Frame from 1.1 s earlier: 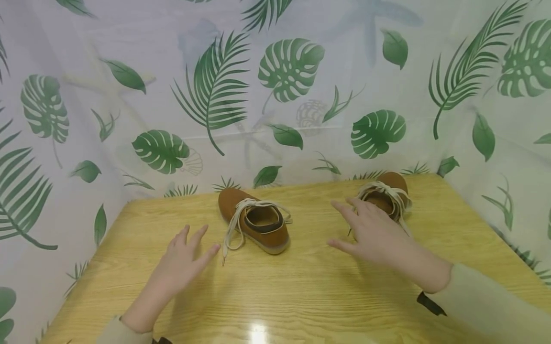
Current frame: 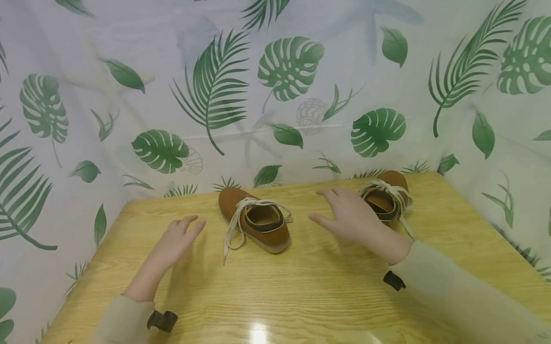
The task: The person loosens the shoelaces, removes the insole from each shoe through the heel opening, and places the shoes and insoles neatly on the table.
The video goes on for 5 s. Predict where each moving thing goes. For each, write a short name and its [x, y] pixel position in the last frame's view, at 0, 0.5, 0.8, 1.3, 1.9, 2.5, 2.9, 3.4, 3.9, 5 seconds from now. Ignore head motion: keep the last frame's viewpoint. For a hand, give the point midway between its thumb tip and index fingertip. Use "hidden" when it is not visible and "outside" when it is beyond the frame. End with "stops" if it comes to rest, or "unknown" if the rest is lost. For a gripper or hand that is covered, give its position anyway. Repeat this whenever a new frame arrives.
brown shoe with cream laces: [254, 220] [254, 220] [254, 220] [254, 220] [254, 220] [255, 221] [255, 223] [255, 223] [260, 227] [268, 237]
left hand: [216, 214] [217, 208] [218, 204] [224, 202] [232, 201] [236, 202] [236, 202] [236, 203] [236, 208] [233, 225]
right hand: [319, 200] [311, 199] [304, 204] [297, 211] [290, 211] [286, 215] [287, 216] [289, 213] [296, 211] [309, 214]

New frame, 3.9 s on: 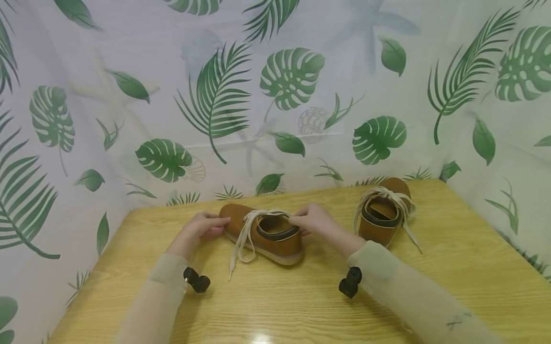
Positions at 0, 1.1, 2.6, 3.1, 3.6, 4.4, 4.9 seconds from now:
brown shoe with cream laces: [262, 234] [270, 244] [281, 275] stops
left hand: [238, 216] [235, 233] [240, 272] [239, 276] [237, 274] [234, 268] [237, 263]
right hand: [298, 218] [311, 221] [323, 241] stops

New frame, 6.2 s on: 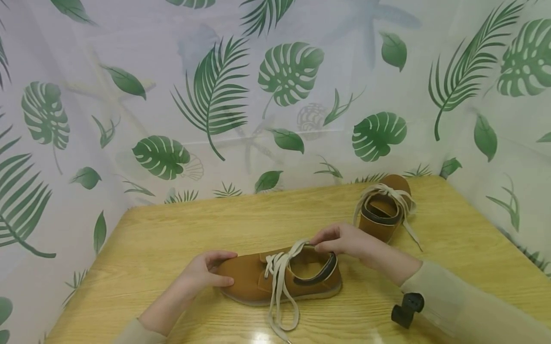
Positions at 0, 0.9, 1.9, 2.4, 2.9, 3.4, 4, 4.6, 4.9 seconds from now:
right hand: [318, 240] [309, 229] [303, 236] [305, 237] [307, 234] [308, 232] [310, 233] [317, 229] [318, 229]

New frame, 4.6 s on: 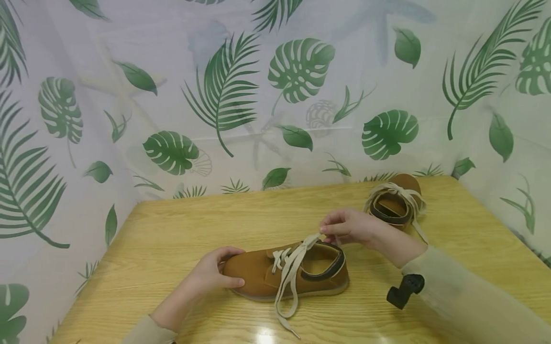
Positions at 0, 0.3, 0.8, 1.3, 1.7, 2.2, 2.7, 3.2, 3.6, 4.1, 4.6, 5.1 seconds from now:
right hand: [325, 227] [325, 227] [326, 225] [328, 219] [326, 209] [326, 231] [319, 231] [316, 235] [315, 239] [315, 237] [321, 230] [328, 229]

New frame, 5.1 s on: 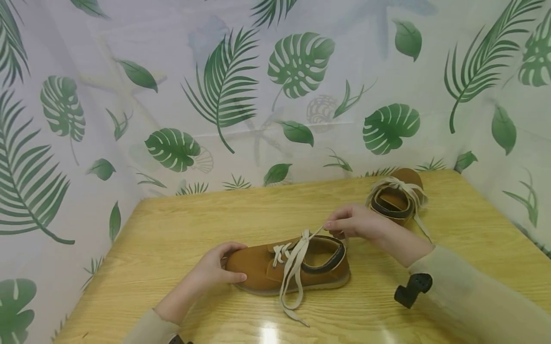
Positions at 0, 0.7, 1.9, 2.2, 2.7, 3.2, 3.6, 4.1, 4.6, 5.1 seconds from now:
right hand: [329, 224] [338, 217] [366, 194] [370, 191] [381, 183] [391, 180] [406, 177] [419, 176] [435, 171] [441, 170]

